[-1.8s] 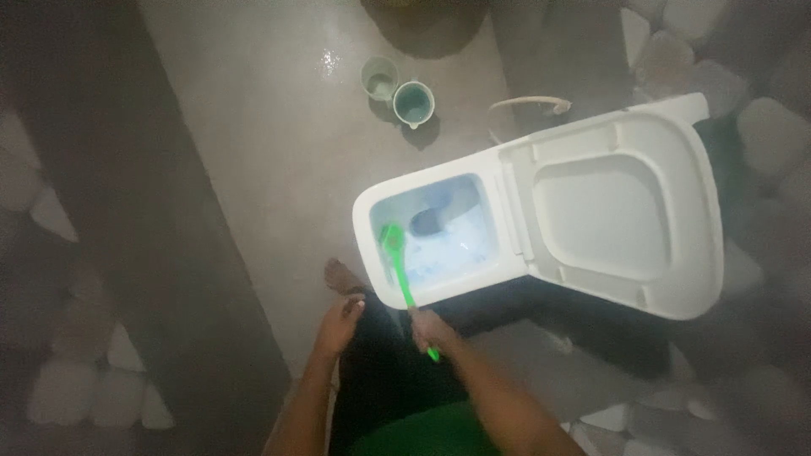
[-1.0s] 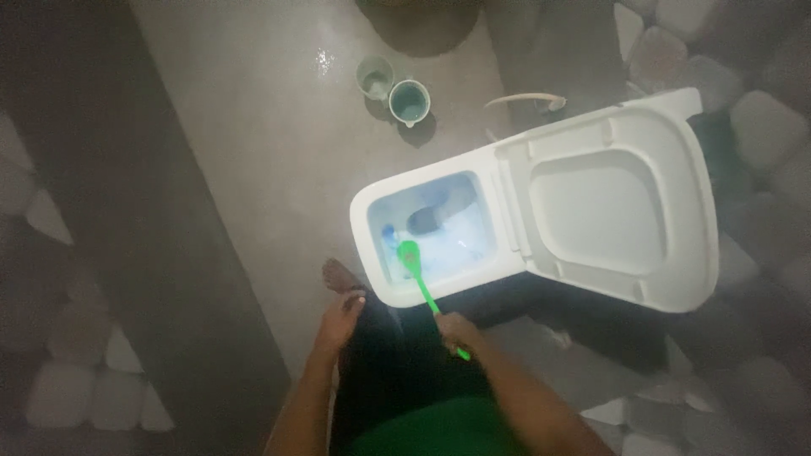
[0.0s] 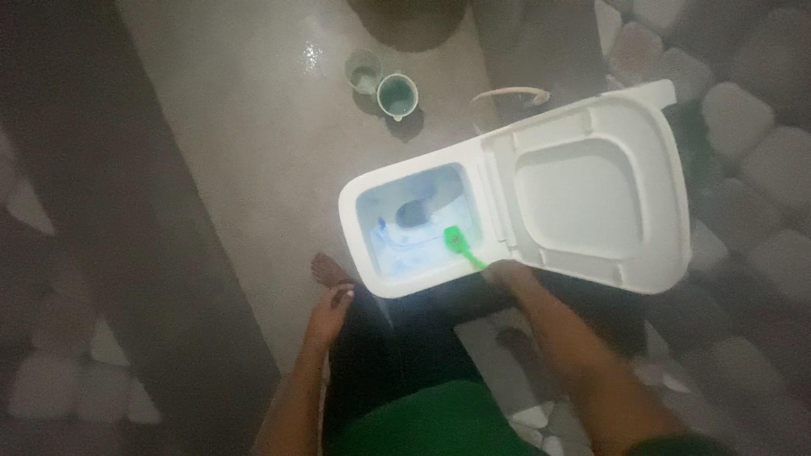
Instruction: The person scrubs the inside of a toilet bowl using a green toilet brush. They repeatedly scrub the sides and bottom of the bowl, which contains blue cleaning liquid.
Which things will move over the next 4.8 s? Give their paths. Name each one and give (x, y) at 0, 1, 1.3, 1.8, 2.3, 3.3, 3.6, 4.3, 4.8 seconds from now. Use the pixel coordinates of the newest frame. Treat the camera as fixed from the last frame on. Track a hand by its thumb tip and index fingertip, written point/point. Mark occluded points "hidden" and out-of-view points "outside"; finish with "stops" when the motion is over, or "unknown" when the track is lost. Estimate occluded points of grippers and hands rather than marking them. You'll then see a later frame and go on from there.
green toilet brush: (475, 261) (471, 216) (464, 200) (421, 283) (391, 236) (405, 268) (454, 256) (458, 235) (403, 260)
left hand: (350, 293)/(351, 287) (340, 259)/(340, 253) (343, 258)/(344, 253) (348, 259)/(348, 252) (344, 260)/(345, 254) (341, 267)/(340, 260) (341, 267)/(341, 262) (335, 273)/(325, 270) (338, 271)/(332, 268)
right hand: (486, 270)/(494, 280) (497, 233)/(497, 234) (492, 219)/(493, 221) (434, 302)/(444, 311) (396, 245)/(402, 264) (425, 284)/(435, 298) (475, 275)/(484, 273) (454, 256)/(461, 272) (384, 268)/(376, 286)

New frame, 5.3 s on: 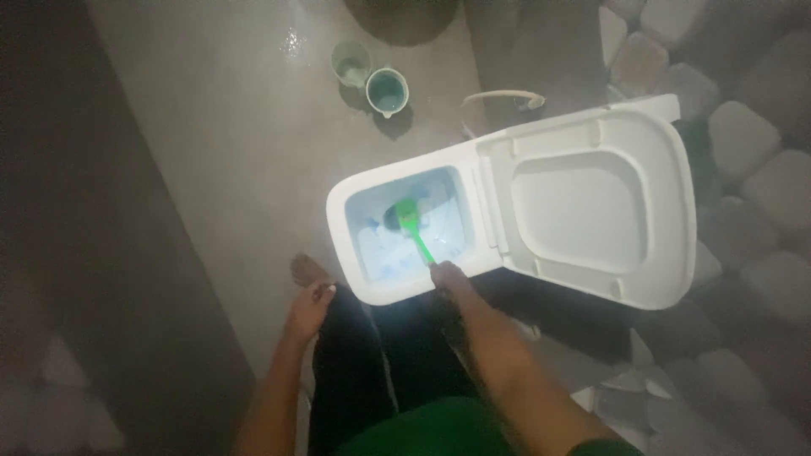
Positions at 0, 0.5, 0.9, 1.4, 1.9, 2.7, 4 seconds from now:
green toilet brush: (423, 250) (453, 256) (422, 250) (387, 263) (435, 284) (412, 272) (374, 255)
left hand: (334, 289)/(330, 283) (338, 283)/(330, 278) (344, 283)/(344, 277) (331, 283)/(330, 275) (292, 271)/(294, 263) (363, 248)/(371, 241) (368, 230)/(380, 219)
right hand: (429, 261)/(437, 279) (452, 275)/(463, 290) (418, 264)/(416, 285) (389, 280)/(386, 303) (441, 306)/(447, 308) (414, 304)/(421, 301) (356, 266)/(352, 268)

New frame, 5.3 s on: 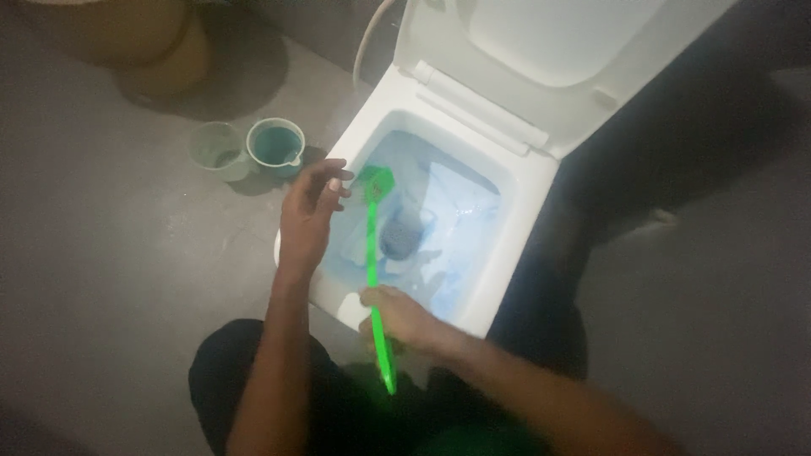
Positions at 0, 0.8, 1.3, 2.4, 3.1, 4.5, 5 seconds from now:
green toilet brush: (373, 263) (379, 238) (388, 229) (456, 227) (526, 183) (461, 221) (473, 185)
left hand: (336, 182)/(340, 164) (335, 183)/(338, 163) (336, 184)/(339, 166) (350, 204)/(350, 188) (407, 201)/(406, 181) (292, 236)/(308, 177) (301, 209)/(312, 173)
right hand: (366, 285)/(360, 299) (367, 266)/(366, 289) (377, 256)/(377, 275) (486, 229)/(512, 228) (538, 186)/(566, 163) (478, 213)/(507, 210) (479, 191)/(513, 195)

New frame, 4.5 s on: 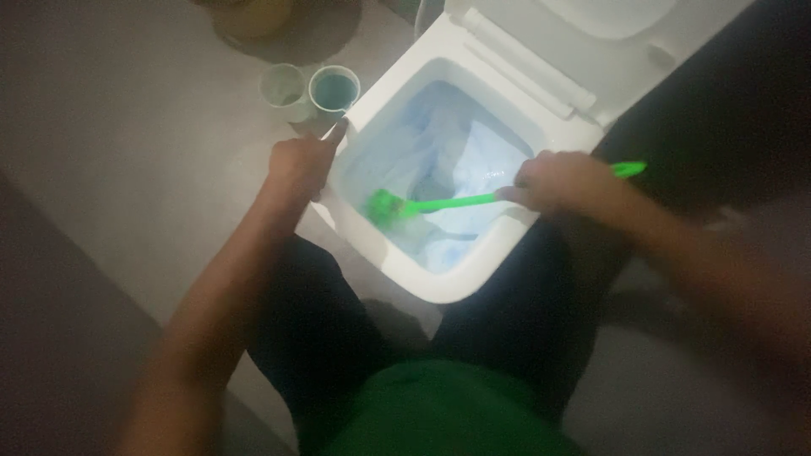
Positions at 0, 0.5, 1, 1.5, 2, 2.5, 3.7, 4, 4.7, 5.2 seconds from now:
green toilet brush: (484, 199) (506, 164) (494, 189) (506, 218) (506, 213) (450, 180) (477, 139) (498, 132) (530, 182) (547, 181)
left hand: (312, 177)/(340, 122) (326, 151)/(346, 118) (328, 152)/(348, 121) (333, 149)/(346, 122) (336, 144)/(340, 129) (346, 133)/(335, 155) (346, 128)/(337, 147) (334, 151)/(345, 126) (341, 140)/(338, 128) (343, 119)/(329, 129)
right hand: (504, 193)/(536, 198) (510, 171)/(546, 183) (502, 196)/(535, 209) (514, 223)/(542, 227) (514, 210)/(541, 219) (477, 152)/(474, 150) (498, 109)/(497, 113) (515, 124)/(521, 114) (540, 183)/(560, 172) (559, 178)/(578, 174)

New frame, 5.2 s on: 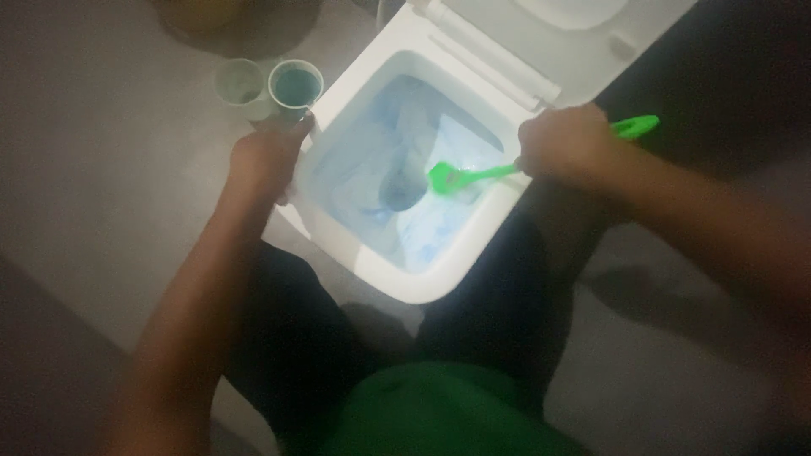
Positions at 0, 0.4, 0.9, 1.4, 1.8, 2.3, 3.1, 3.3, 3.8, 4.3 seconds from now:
green toilet brush: (513, 167) (490, 135) (515, 155) (509, 145) (493, 122) (496, 145) (469, 141) (485, 158) (488, 157) (477, 150)
left hand: (304, 122)/(292, 134) (308, 133)/(298, 135) (291, 145)/(305, 119) (297, 121)/(290, 128) (302, 130)/(289, 127) (278, 148)/(299, 113) (307, 127)/(302, 127) (304, 132)/(313, 116) (298, 144)/(315, 117) (294, 150)/(312, 120)
right hand: (524, 163)/(542, 158) (501, 145)/(523, 148) (521, 162)/(546, 169) (516, 151)/(546, 150) (502, 133)/(528, 139) (518, 163)/(520, 168) (486, 172)/(492, 174) (495, 189)/(503, 191) (507, 186)/(513, 193) (495, 181)/(501, 190)

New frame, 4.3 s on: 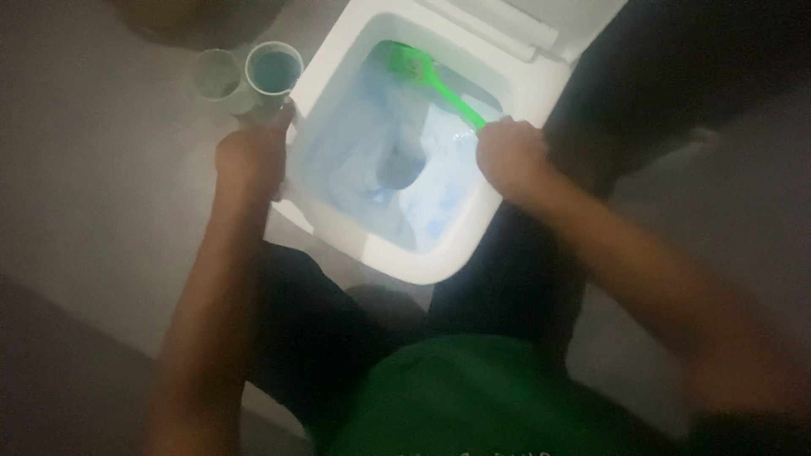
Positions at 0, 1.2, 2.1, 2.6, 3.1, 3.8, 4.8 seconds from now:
green toilet brush: (464, 109) (487, 119) (478, 117) (497, 127) (506, 126) (483, 130) (483, 118)
right hand: (488, 140)/(496, 148) (501, 139)/(515, 148) (495, 136)/(513, 148) (506, 132)/(523, 133) (562, 130)/(584, 108) (590, 162)/(580, 140) (533, 129)/(570, 142)

